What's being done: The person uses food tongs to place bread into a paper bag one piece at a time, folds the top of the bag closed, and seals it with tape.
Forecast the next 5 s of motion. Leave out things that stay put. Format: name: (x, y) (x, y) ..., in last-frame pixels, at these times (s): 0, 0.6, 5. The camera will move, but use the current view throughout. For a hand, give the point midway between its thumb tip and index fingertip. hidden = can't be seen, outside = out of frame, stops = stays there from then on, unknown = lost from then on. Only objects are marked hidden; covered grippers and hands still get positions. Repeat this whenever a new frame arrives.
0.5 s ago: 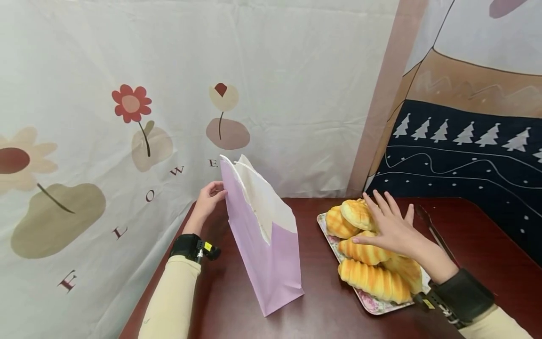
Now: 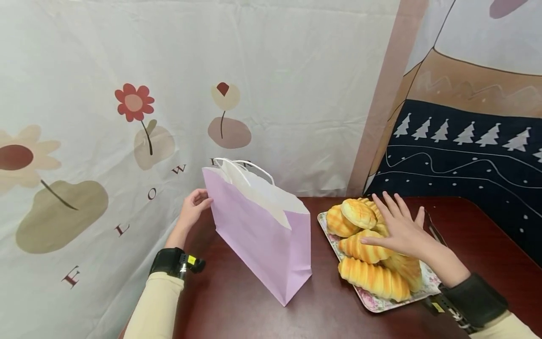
left hand: (211, 197) (192, 224) (223, 205)

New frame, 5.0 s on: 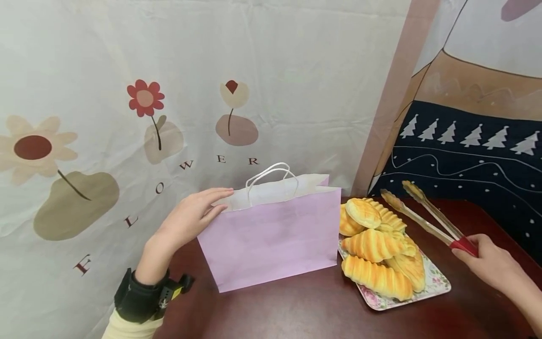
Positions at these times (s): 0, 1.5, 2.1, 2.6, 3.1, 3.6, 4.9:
metal tongs with red handle: hidden (407, 232) (411, 219) (403, 197) (381, 191) (359, 201) (349, 211)
flat round pale bun: (363, 212) (365, 210) (370, 193) (365, 165) (340, 159) (312, 166) (301, 180)

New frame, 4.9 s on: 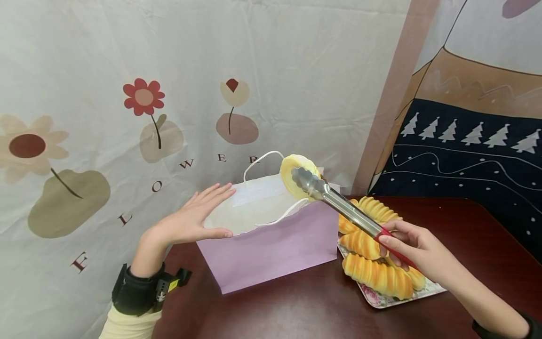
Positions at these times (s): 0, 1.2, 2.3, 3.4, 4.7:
metal tongs with red handle: (349, 210) (370, 196) (414, 255) (421, 258) (444, 239)
striped croissant: (362, 244) (362, 244) (362, 244) (373, 240) (383, 212)
right hand: (383, 240) (400, 229) (458, 271) (466, 277) (489, 254)

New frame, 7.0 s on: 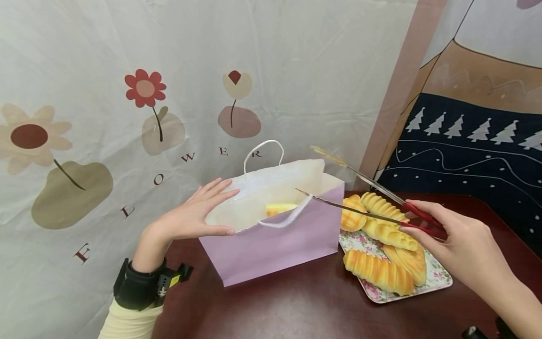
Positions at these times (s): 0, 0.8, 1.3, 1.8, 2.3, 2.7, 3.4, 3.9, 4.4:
metal tongs with red handle: (373, 198) (406, 191) (414, 193) (410, 201) (401, 209) (393, 219) (389, 231) stops
right hand: (415, 220) (445, 216) (452, 219) (445, 225) (434, 232) (423, 238) (416, 247) stops

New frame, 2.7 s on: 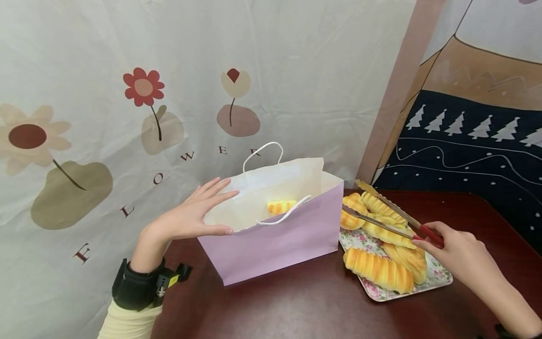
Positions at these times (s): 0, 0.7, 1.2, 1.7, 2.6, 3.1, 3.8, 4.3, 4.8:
metal tongs with red handle: (393, 218) (389, 229) (389, 229) (392, 229) (406, 210) (413, 196) (402, 183) (366, 186) (351, 196)
round crosshatched bun: (353, 213) (353, 213) (353, 212) (354, 210) (363, 186) (366, 167) (356, 141) (320, 148) (302, 166)
right hand: (423, 236) (416, 245) (418, 248) (419, 247) (442, 232) (449, 219) (437, 206) (403, 210) (388, 217)

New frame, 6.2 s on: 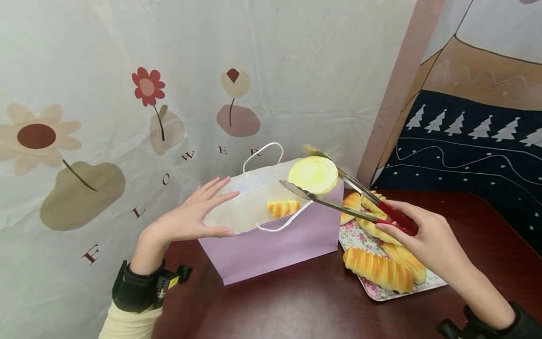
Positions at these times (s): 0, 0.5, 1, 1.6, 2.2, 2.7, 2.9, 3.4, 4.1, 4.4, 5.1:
metal tongs with red handle: (350, 195) (340, 190) (355, 184) (395, 192) (412, 215) (416, 228) (418, 234) (419, 247) stops
right hand: (385, 217) (377, 212) (388, 209) (429, 219) (450, 239) (457, 251) (458, 257) (457, 272) (462, 275) stops

